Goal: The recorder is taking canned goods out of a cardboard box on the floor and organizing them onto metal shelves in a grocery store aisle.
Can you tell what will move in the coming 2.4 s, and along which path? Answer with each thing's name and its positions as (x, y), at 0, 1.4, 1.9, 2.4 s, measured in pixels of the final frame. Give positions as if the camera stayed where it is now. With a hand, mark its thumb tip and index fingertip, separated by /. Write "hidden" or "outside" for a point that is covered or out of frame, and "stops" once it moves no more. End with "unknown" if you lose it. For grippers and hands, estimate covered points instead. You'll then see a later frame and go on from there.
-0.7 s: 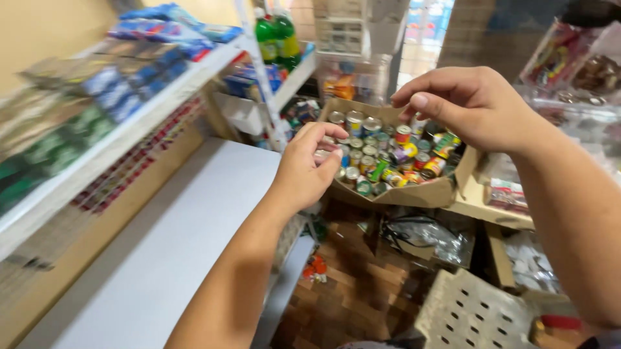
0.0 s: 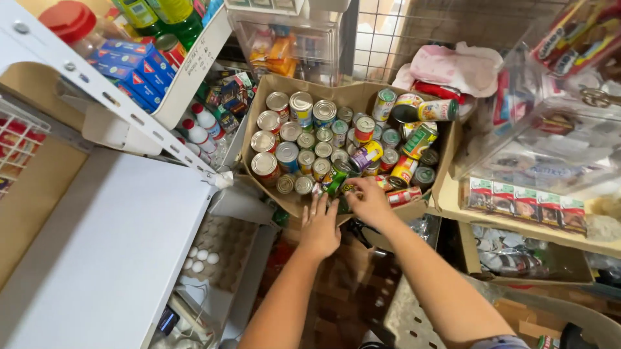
green Fresca food can: (337, 180) (324, 212) (281, 261) outside
left hand: (338, 228)/(337, 202) (302, 222)/(317, 211) (251, 287)/(286, 268) outside
right hand: (348, 193)/(350, 179) (339, 191)/(336, 182) (304, 243)/(294, 235) outside

